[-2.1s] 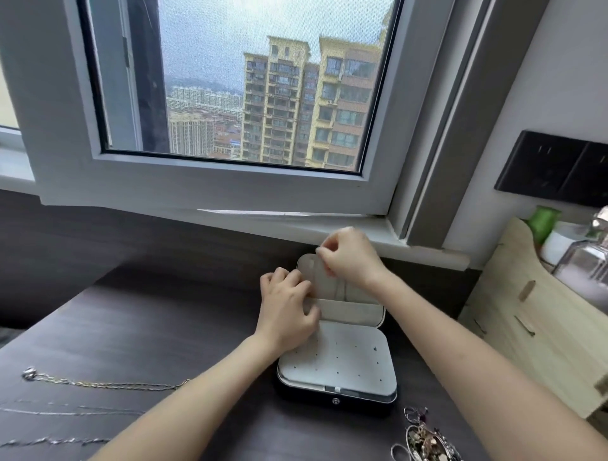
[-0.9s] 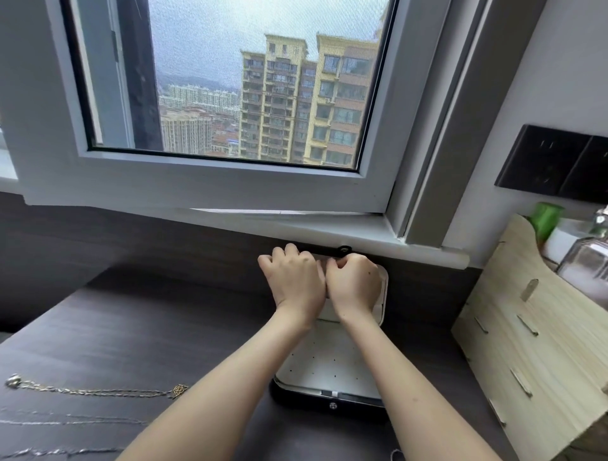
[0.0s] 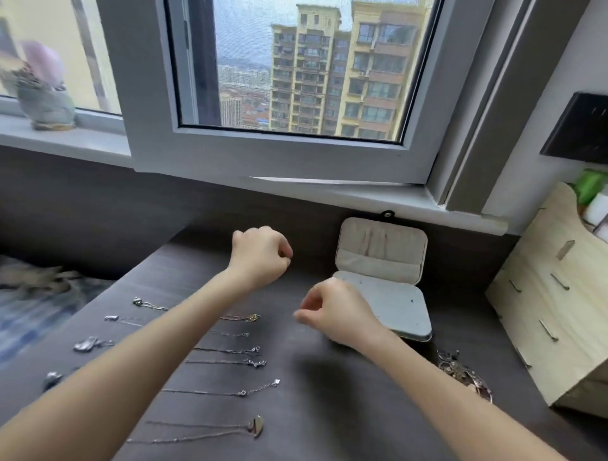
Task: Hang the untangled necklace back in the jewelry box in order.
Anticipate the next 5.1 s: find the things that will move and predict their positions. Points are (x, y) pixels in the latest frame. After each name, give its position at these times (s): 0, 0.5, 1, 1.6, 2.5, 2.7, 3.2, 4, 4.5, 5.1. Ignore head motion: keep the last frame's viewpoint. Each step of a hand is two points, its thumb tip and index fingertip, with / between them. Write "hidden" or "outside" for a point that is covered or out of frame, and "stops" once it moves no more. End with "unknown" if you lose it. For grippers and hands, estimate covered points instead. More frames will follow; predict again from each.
gold chain necklace with pendant: (169, 310) (227, 316) (218, 319) (271, 288) (372, 229) (403, 199) (414, 206) (399, 242) (399, 245) (394, 250)
left hand: (288, 249)/(293, 250) (230, 299)/(237, 301) (267, 300)/(265, 300) (282, 250)/(281, 254) (363, 237)/(377, 224) (354, 246)/(376, 237) (389, 267)/(382, 273) (398, 234)/(394, 238) (388, 246)/(380, 250) (384, 239)/(372, 242)
right hand: (294, 310)/(300, 313) (249, 315)/(252, 316) (261, 282)/(263, 284) (291, 255)/(289, 266) (393, 124)/(394, 135) (414, 115)/(416, 120) (425, 140)/(425, 142) (400, 222)/(398, 227) (408, 220)/(410, 235) (398, 243)/(405, 249)

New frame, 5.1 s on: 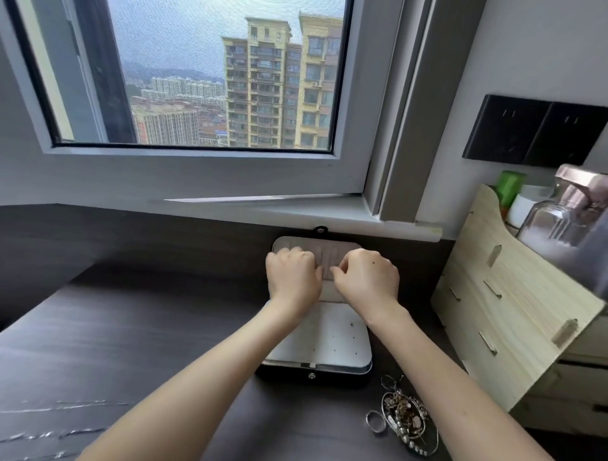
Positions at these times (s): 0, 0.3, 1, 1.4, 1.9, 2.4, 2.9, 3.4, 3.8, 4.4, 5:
fine silver necklace with bar pendant: (67, 403) (67, 403) (132, 393) (119, 388) (164, 326) (256, 341) (322, 260) (369, 228) (353, 226) (346, 258) (354, 257)
left hand: (320, 257)/(309, 260) (251, 262)/(246, 269) (128, 378)/(130, 383) (153, 365)/(154, 365) (182, 274)/(175, 281) (254, 266)/(253, 267) (277, 257)/(302, 254) (308, 306)/(323, 305) (316, 293)/(324, 286) (337, 252)/(333, 253) (340, 240)/(333, 246)
right hand: (334, 260)/(343, 266) (259, 318)/(267, 326) (145, 388)/(151, 387) (155, 346)/(153, 356) (195, 255)/(186, 261) (252, 264)/(259, 278) (314, 174)/(316, 189) (368, 148)/(368, 162) (369, 156)/(367, 167) (348, 238)/(346, 244) (358, 243)/(364, 244)

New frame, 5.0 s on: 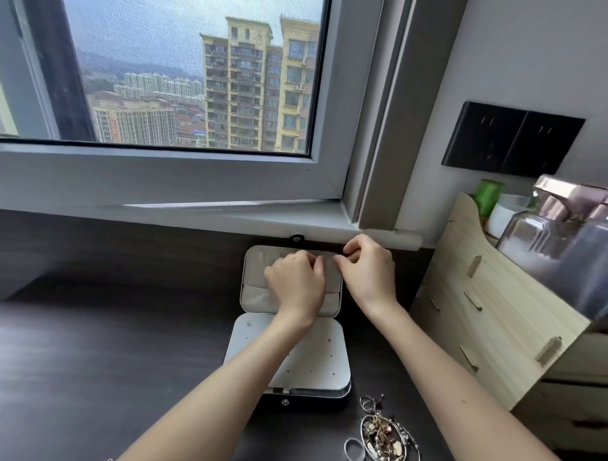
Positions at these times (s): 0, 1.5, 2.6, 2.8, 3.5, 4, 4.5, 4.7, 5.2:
silver necklace with oval pendant: hidden hidden hidden hidden hidden (211, 231) (234, 223) (222, 228) (211, 257)
left hand: (317, 249)/(310, 255) (186, 306)/(194, 304) (102, 385)/(99, 392) (110, 328)/(101, 344) (212, 261)/(232, 241) (230, 331)/(244, 307) (233, 304)/(247, 299) stops
right hand: (337, 253)/(342, 253) (182, 399)/(186, 396) (117, 371)/(102, 363) (116, 324)/(115, 332) (205, 166)/(208, 171) (260, 126)/(257, 131) (266, 135)/(263, 139) (260, 169)/(255, 173) (253, 229)/(249, 241)

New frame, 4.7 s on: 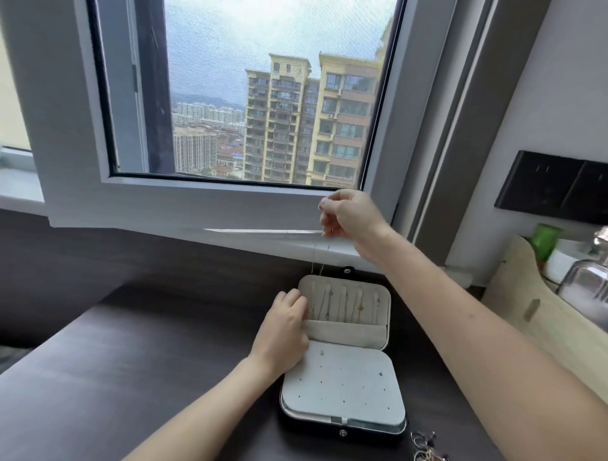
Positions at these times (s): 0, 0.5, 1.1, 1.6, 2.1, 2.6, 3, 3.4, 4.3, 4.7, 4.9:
silver necklace with oval pendant: (316, 261) (306, 284) (308, 293) (315, 296) (311, 298) (308, 304) (311, 306) (306, 309) (309, 307) (309, 305) (311, 300)
left hand: (288, 326)/(301, 322) (291, 325)/(301, 319) (307, 279)/(304, 281) (305, 287)/(295, 298) (284, 305)/(291, 308) (299, 320)/(304, 315) (291, 321)/(303, 317) (295, 320)/(301, 310) (291, 324)/(299, 321) (290, 323)/(301, 319) (286, 325)/(300, 319)
right hand: (324, 204)/(320, 209) (312, 257)/(308, 267) (312, 276)/(305, 281) (327, 278)/(327, 280) (323, 294)/(317, 289) (318, 294)/(312, 281) (324, 296)/(307, 293) (324, 310)/(303, 312) (319, 335)/(303, 313) (319, 333)/(314, 334) (317, 331)/(313, 339)

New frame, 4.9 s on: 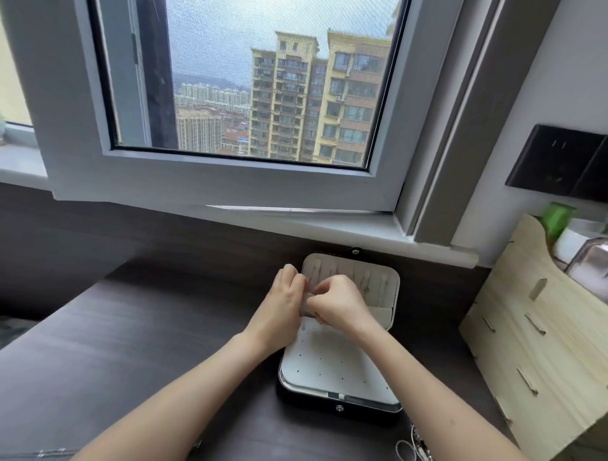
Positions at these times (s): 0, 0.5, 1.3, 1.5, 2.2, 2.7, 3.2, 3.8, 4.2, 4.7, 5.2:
silver chain necklace with small charms: hidden (140, 455) outside outside (169, 443) (181, 389) (232, 378) outside outside outside (420, 317)
left hand: (289, 302)/(302, 296) (264, 282)/(269, 282) (173, 417)/(182, 421) (187, 434)/(192, 437) (210, 422)/(208, 432) (208, 384)/(208, 400) (200, 314)/(203, 345) (343, 348)/(311, 361) (333, 344)/(349, 328) (366, 265)/(345, 331) (307, 274)/(324, 276)
right hand: (320, 307)/(315, 315) (256, 381)/(257, 384) (192, 415)/(194, 421) (201, 407)/(194, 432) (212, 382)/(213, 394) (246, 290)/(239, 310) (343, 329)/(341, 341) outside (307, 396)/(293, 376) (326, 304)/(340, 351) (386, 197)/(388, 225)

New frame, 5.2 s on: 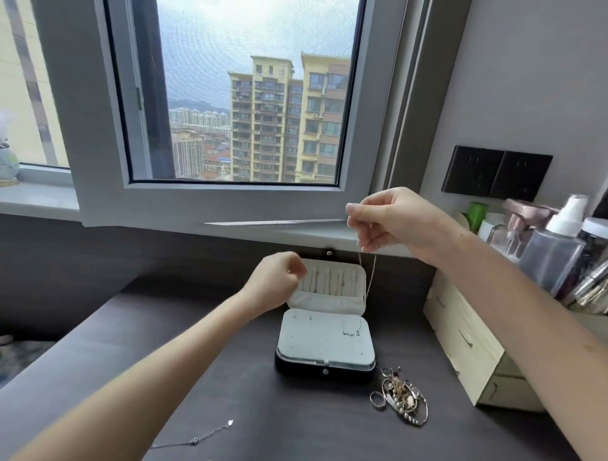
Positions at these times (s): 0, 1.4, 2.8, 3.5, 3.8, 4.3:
silver chain necklace with small charms: (364, 280) (329, 279) (327, 281) (328, 282) (324, 283) (317, 289)
left hand: (293, 270)/(307, 271) (304, 299)/(312, 303) (302, 301)/(312, 294) (307, 304)/(319, 298) (309, 295)/(321, 302) (188, 336)/(217, 332)
right hand: (341, 206)/(344, 225) (323, 256)/(326, 268) (328, 262)/(339, 283) (334, 272)/(349, 286) (328, 276)/(347, 290) (216, 433)/(219, 414)

